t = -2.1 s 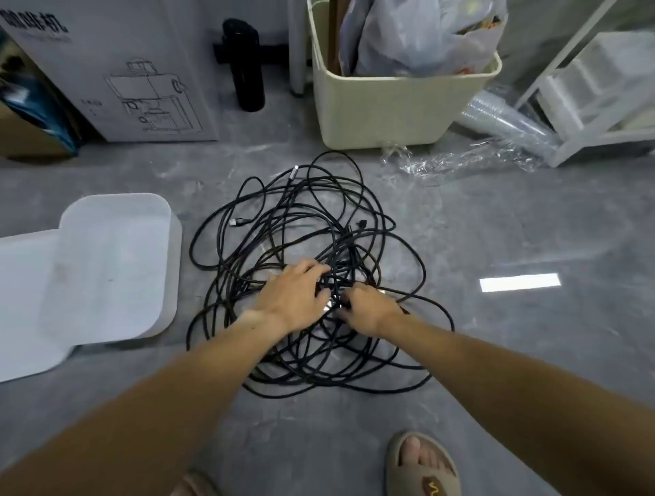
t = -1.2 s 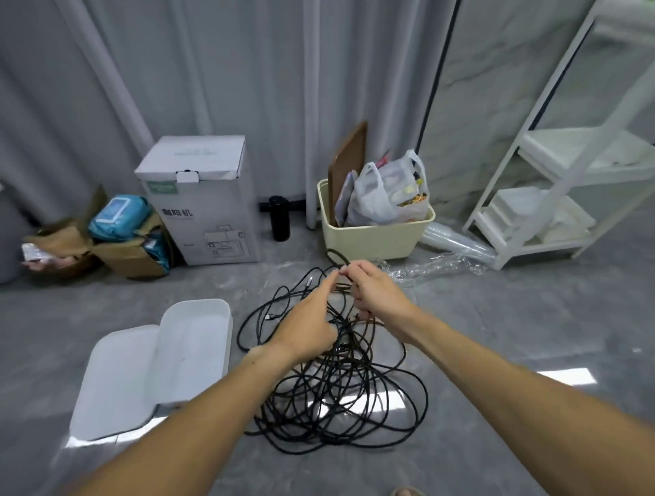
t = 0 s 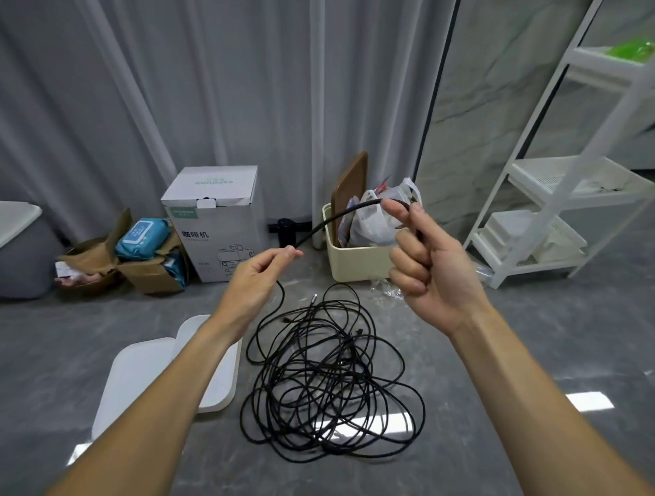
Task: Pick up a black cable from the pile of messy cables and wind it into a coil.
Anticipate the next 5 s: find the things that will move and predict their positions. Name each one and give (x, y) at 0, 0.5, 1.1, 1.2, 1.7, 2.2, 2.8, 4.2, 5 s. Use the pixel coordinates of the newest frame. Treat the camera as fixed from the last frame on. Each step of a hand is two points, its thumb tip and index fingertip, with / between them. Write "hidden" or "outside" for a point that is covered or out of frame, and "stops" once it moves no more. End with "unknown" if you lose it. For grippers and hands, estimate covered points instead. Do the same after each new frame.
black cable: (343, 213) (344, 293) (361, 293) (358, 312) (361, 328) (351, 318) (346, 325) (355, 321) (340, 301)
left hand: (292, 248)/(305, 254) (340, 308)/(343, 321) (351, 315)/(338, 335) (350, 315)/(338, 325) (364, 268)/(356, 287) (333, 262)/(364, 279) (344, 306)/(364, 315) (275, 326)/(287, 307) (322, 292)/(331, 275)
right hand: (410, 206)/(386, 205) (358, 230)/(344, 210) (344, 296)/(328, 280) (338, 306)/(326, 313) (346, 299)/(331, 348) (366, 284)/(352, 313) (357, 270)/(331, 258) (362, 283)/(327, 288) (336, 307)/(308, 317)

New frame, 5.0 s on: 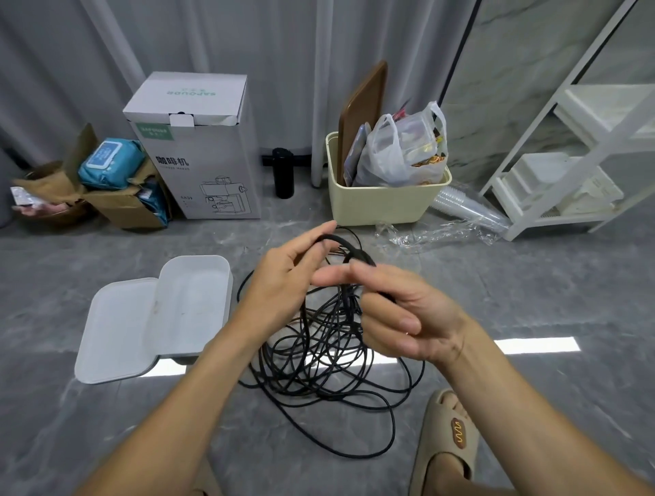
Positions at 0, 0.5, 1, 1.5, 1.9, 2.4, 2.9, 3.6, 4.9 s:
black cable: (353, 256) (393, 245) (356, 308) (361, 292) (376, 292) (410, 231) (358, 319) (374, 279) (364, 300)
left hand: (328, 241)/(341, 219) (371, 300)/(373, 337) (319, 224)/(329, 276) (320, 215)/(347, 224) (329, 243)/(388, 260) (333, 255)/(376, 311) (299, 217)/(301, 279) (337, 263)/(378, 285) (311, 231)/(345, 258)
right hand: (352, 266)/(309, 278) (371, 216)/(374, 181) (329, 263)/(296, 327) (342, 246)/(292, 268) (369, 216)/(339, 180) (358, 221)/(382, 168) (315, 277)/(289, 350) (364, 215)/(344, 188) (330, 262)/(277, 238)

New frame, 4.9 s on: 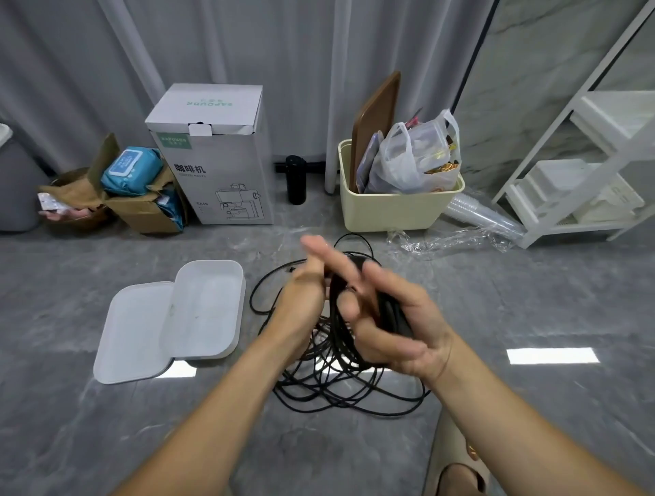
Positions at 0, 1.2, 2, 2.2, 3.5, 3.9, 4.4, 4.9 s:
black cable: (381, 309) (393, 306) (363, 334) (369, 321) (394, 241) (430, 240) (383, 300) (377, 297)
left hand: (328, 239)/(360, 266) (334, 296)/(327, 349) (338, 254)/(348, 269) (321, 247)/(369, 262) (355, 322)/(359, 318) (366, 298)/(371, 301) (359, 289)/(344, 264) (347, 283)/(346, 271)
right hand: (348, 271)/(296, 247) (336, 309)/(325, 287) (344, 301)/(300, 320) (359, 281)/(305, 279) (340, 245)/(347, 178) (363, 247)/(369, 208) (344, 267)/(356, 325) (366, 291)/(354, 324)

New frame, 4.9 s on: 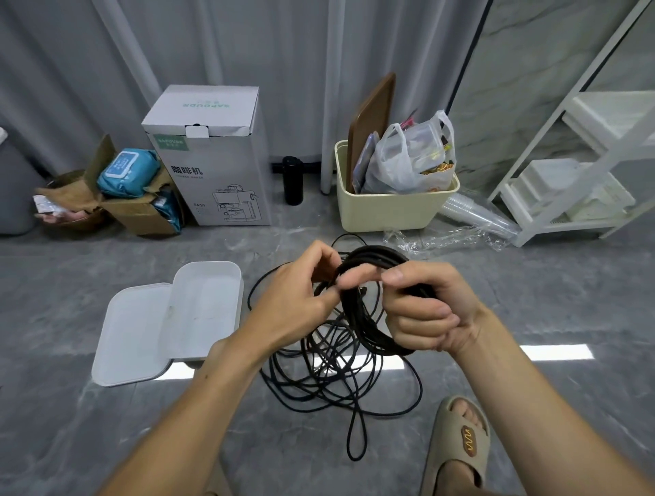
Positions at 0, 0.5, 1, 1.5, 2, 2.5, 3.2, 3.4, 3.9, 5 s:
black cable: (374, 297) (385, 275) (431, 234) (416, 237) (414, 237) (387, 239) (375, 295) (360, 294) (409, 252) (416, 258)
left hand: (344, 283)/(343, 271) (344, 285)/(357, 274) (291, 276)/(323, 268) (343, 261)/(361, 227) (346, 248)/(369, 293) (359, 283)/(325, 319) (336, 228)/(337, 243) (337, 222)/(359, 232) (341, 261)/(381, 299) (335, 253)/(324, 246)
right hand: (363, 291)/(352, 323) (400, 264)/(340, 218) (459, 223)/(394, 153) (445, 220)/(382, 156) (419, 173)/(439, 114) (332, 251)/(341, 203) (342, 283)/(306, 308) (356, 288)/(322, 294) (412, 194)/(403, 143) (364, 275)/(363, 282)

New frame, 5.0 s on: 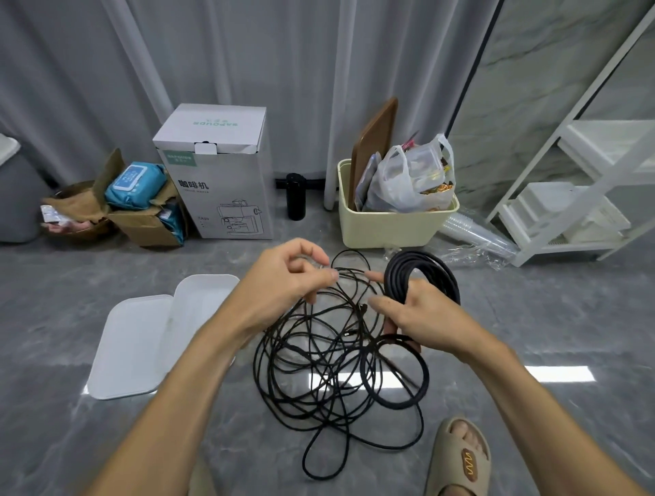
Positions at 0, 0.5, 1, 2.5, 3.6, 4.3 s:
black cable: (418, 278) (417, 269) (381, 303) (407, 247) (392, 281) (399, 269)
left hand: (340, 272)/(328, 265) (374, 321)/(366, 319) (350, 290)/(344, 278) (331, 277)/(332, 331) (306, 285)/(320, 269) (367, 289)/(347, 251)
right hand: (366, 293)/(366, 300) (372, 272)/(368, 283) (345, 271)/(346, 304) (347, 253)/(355, 198) (376, 273)/(349, 272) (421, 235)/(382, 222)

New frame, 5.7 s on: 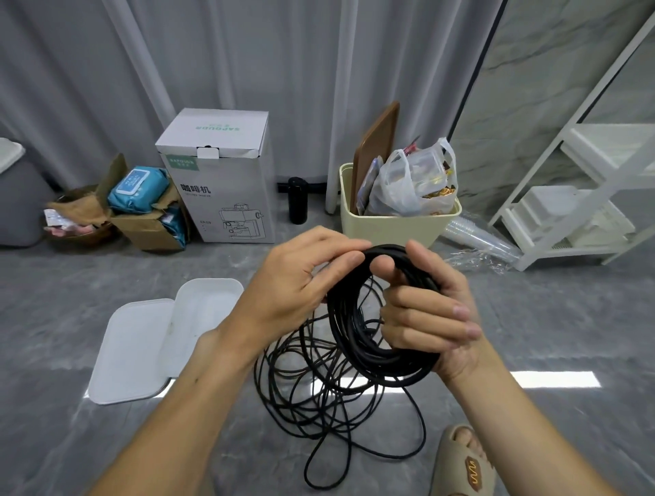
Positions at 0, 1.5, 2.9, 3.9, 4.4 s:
black cable: (374, 315) (367, 307) (423, 258) (364, 326) (377, 327)
left hand: (354, 250)/(369, 242) (371, 247)/(365, 259) (389, 323)/(369, 350) (367, 313)/(351, 297) (349, 276)/(355, 295)
right hand: (380, 249)/(342, 274) (377, 248)/(381, 281) (412, 223)/(419, 203) (341, 351)/(335, 366) (354, 287)/(320, 348)

